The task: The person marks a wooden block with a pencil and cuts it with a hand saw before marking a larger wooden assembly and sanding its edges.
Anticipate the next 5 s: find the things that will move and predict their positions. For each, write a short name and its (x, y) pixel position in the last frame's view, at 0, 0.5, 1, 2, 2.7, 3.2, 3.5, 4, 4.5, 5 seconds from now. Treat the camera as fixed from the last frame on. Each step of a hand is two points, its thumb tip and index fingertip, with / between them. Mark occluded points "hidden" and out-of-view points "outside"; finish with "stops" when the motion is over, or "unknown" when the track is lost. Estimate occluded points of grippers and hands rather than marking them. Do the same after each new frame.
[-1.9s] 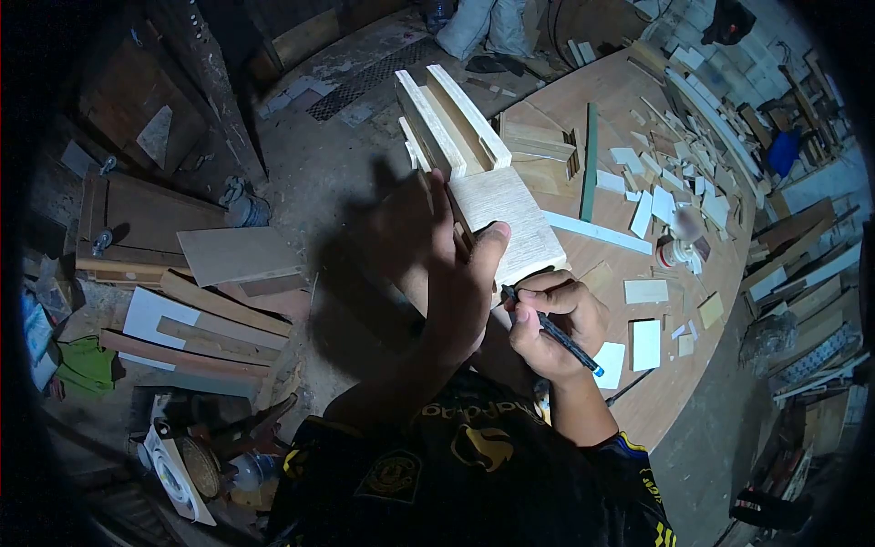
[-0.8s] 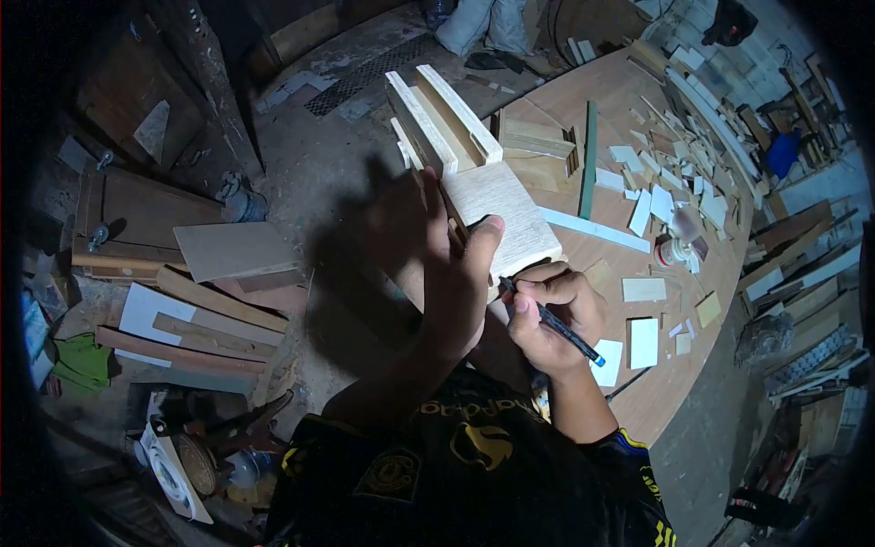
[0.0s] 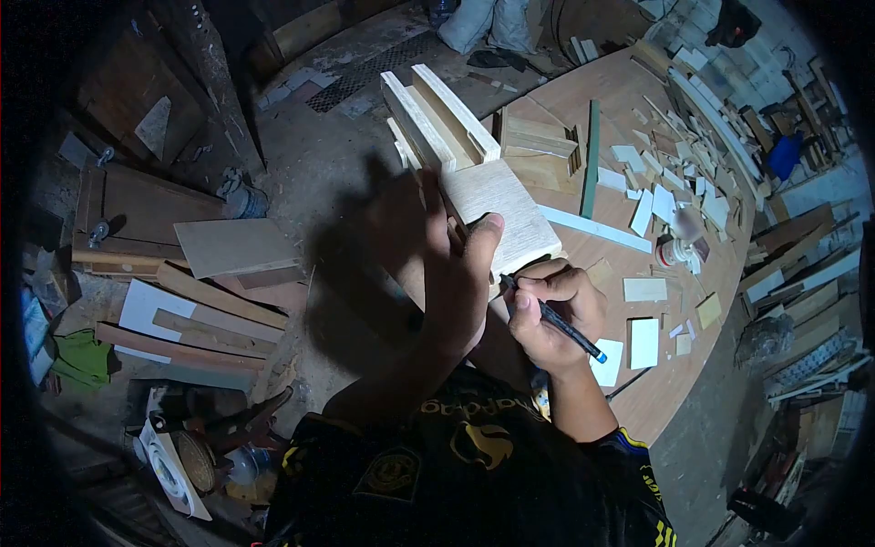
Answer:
plywood assembly with two rails: (470, 175) (464, 174) (455, 170) (442, 173) (434, 174) (430, 173) (429, 173) (427, 173) (421, 173) (424, 165)
black pencil with blue end: (555, 320) (551, 317) (546, 309) (538, 310) (533, 310) (535, 308) (535, 307) (532, 308) (528, 306) (599, 287)
left hand: (494, 221)/(447, 182) (486, 233)/(469, 194) (496, 260)/(471, 210) (466, 222)/(459, 199) (461, 226)/(453, 199) (464, 222)/(404, 186) (461, 221)/(405, 193) (457, 226)/(402, 193) (453, 212)/(389, 179) (417, 193)/(409, 165)
right hand: (514, 290)/(530, 288) (503, 288)/(526, 286) (498, 282)/(520, 278) (493, 284)/(513, 282) (490, 283)/(509, 279) (494, 279)/(511, 277) (495, 278)/(513, 274) (492, 278)/(512, 276) (486, 279)/(506, 278) (581, 256)/(589, 261)

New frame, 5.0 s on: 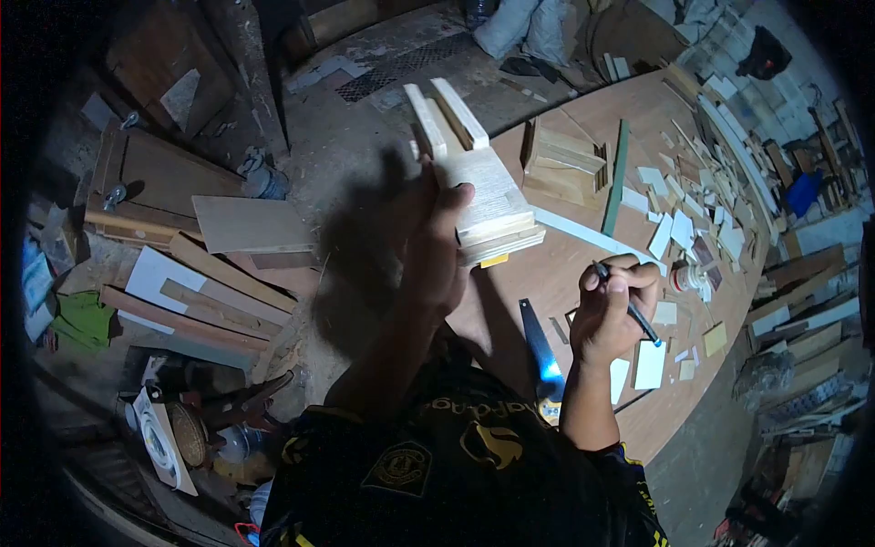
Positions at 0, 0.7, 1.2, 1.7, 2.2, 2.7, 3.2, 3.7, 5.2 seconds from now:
plywood assembly with two rails: (469, 167) (480, 181) (486, 180) (489, 181) (490, 181) (491, 180) (490, 180) (490, 179) (481, 178)
black pencil with blue end: (629, 305) (588, 312) (591, 311) (595, 310) (597, 309) (600, 306) (597, 303) (595, 300) (588, 301)
left hand: (461, 194)/(453, 165) (470, 217)/(488, 202) (481, 218)/(497, 210) (486, 218)/(500, 211) (484, 220)/(499, 210) (483, 219)/(498, 210) (480, 216)/(496, 209) stops
right hand: (617, 274)/(622, 279) (560, 284)/(572, 280) (562, 280)/(574, 275) (569, 279)/(581, 277) (570, 278)/(583, 277) (573, 275)/(582, 274) (570, 274)/(580, 273) (571, 269)/(581, 271) (563, 269)/(574, 270)

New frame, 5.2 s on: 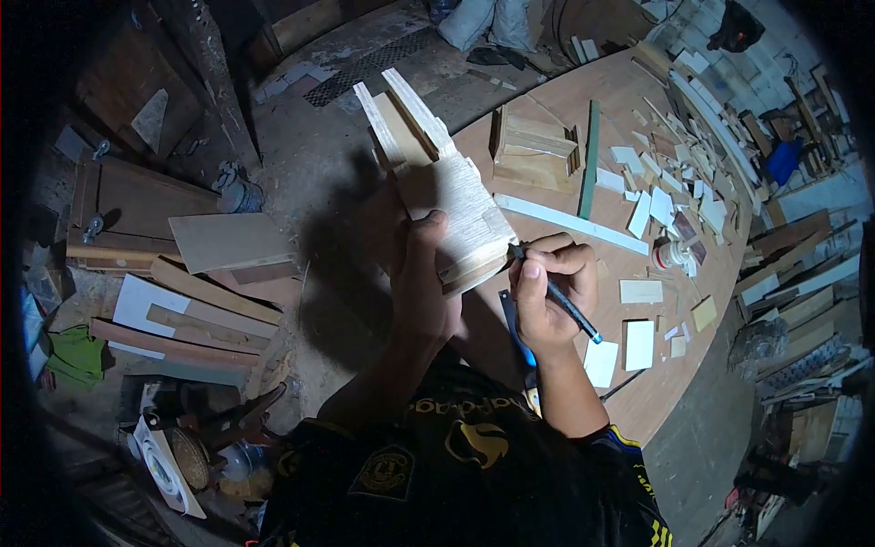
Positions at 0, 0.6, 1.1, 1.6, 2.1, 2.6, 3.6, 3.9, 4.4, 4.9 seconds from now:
plywood assembly with two rails: (433, 175) (433, 174) (436, 175) (433, 175) (424, 179) (418, 181) (408, 182) stops
black pencil with blue end: (556, 293) (564, 288) (568, 286) (554, 296) (541, 304) (538, 309) (534, 312) (516, 322) (519, 320) (512, 331)
left hand: (428, 213)/(449, 203) (426, 211)/(451, 201) (429, 213)/(457, 211) (438, 224)/(442, 196) (438, 227)/(432, 192) (430, 231)/(406, 192) (431, 233)/(389, 194) (431, 233)/(381, 194) (422, 231)/(373, 203) (434, 232)/(378, 193)
right hand: (526, 262)/(539, 262) (531, 258)/(546, 260) (535, 257)/(548, 258) (524, 264)/(539, 263) (514, 268)/(529, 268) (498, 277)/(519, 275) (493, 278)/(516, 279) (475, 292)/(496, 290) (477, 288)/(497, 288) (470, 300)/(492, 299)

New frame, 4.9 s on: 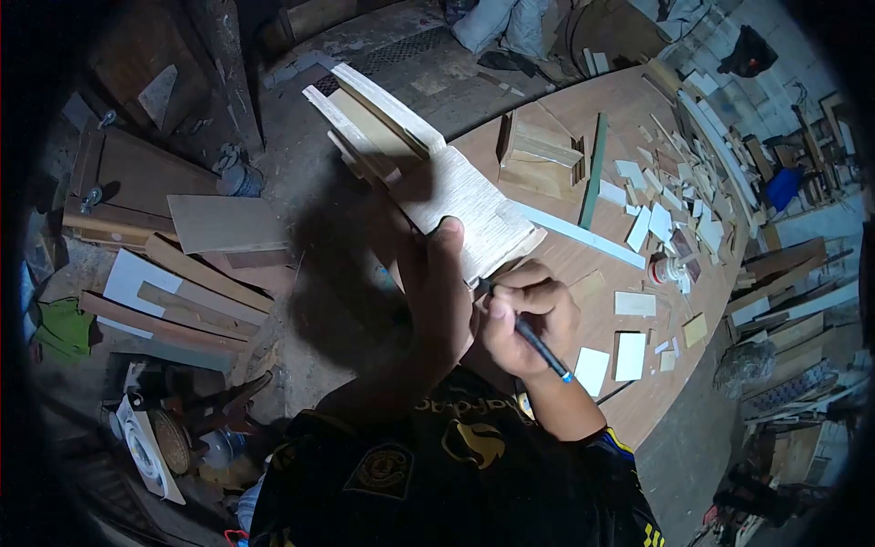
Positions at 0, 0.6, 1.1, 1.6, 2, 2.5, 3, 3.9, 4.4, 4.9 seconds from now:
black pencil with blue end: (525, 330) (532, 321) (547, 315) (556, 310) (558, 313) (561, 312) (558, 312) (546, 325) stops
left hand: (453, 226)/(396, 183) (453, 228)/(390, 178) (453, 233)/(402, 189) (456, 233)/(410, 189) (454, 235)/(404, 192) (442, 228)/(435, 197) (459, 235)/(412, 191) (451, 240)/(436, 205) (457, 238)/(420, 200) (461, 234)/(406, 191)
right hand: (485, 297)/(507, 296) (495, 287)/(514, 288) (509, 285)/(528, 285) (520, 278)/(540, 274) (525, 280)/(544, 281) (533, 276)/(552, 276) (523, 279)/(544, 278) (515, 289)/(536, 288) (506, 297)/(529, 295) (507, 301)/(527, 299)

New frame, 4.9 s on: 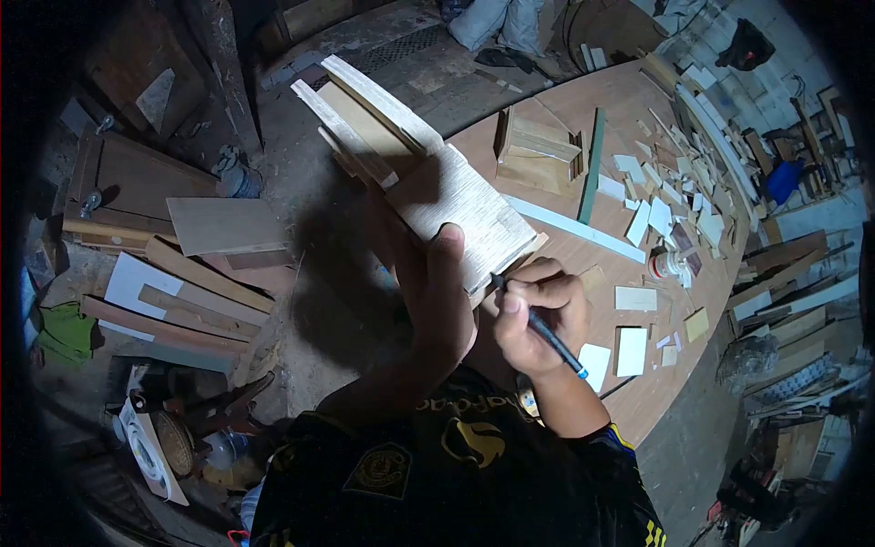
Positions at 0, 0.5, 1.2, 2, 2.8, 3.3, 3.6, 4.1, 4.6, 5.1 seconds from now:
plywood assembly with two rails: (425, 172) (420, 172) (419, 174) (483, 202) (472, 197) (471, 199) (473, 203) (469, 257) (460, 283) (458, 288)
black pencil with blue end: (539, 325) (535, 332) (559, 329) (569, 299) (560, 297) (536, 323) (535, 318) (561, 285) (531, 312) (516, 314)
left hand: (453, 228)/(399, 187) (448, 223)/(379, 181) (439, 231)/(400, 194) (460, 206)/(500, 202) (454, 207)/(479, 177) (442, 202)/(480, 192) (446, 200)/(494, 195) (445, 246)/(475, 244) (461, 297)/(461, 281) (446, 285)/(462, 283)
right hand: (500, 295)/(520, 292) (487, 304)/(514, 300) (520, 298)/(540, 295) (537, 270)/(548, 266) (531, 264)/(542, 264) (498, 296)/(517, 290) (499, 288)/(519, 283) (550, 264)/(540, 254) (514, 300)/(509, 293) (496, 303)/(496, 293)

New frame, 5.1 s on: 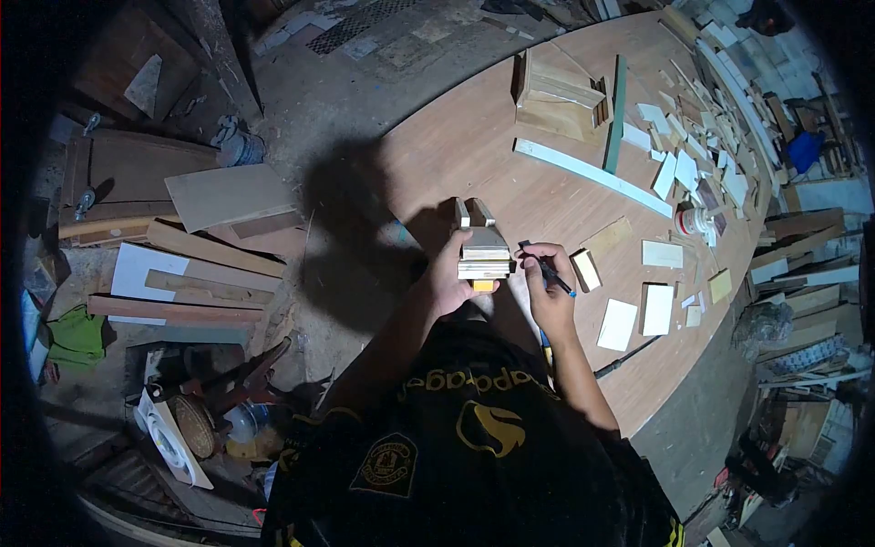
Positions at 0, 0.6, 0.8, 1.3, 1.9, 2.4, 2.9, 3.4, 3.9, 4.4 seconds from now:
plywood assembly with two rails: (483, 242) (487, 226) (489, 223) (486, 218) stops
black pencil with blue end: (550, 272) (520, 268) (526, 262) (516, 254) stops
left hand: (470, 240)/(487, 236) (476, 219)/(497, 227) (482, 221)/(494, 228) (473, 217)/(499, 227) stops
right hand: (528, 260)/(528, 249) (493, 261)/(504, 251) (497, 251)/(507, 243) (491, 249)/(494, 237) (488, 253)/(488, 240) (487, 249)/(488, 237) stops

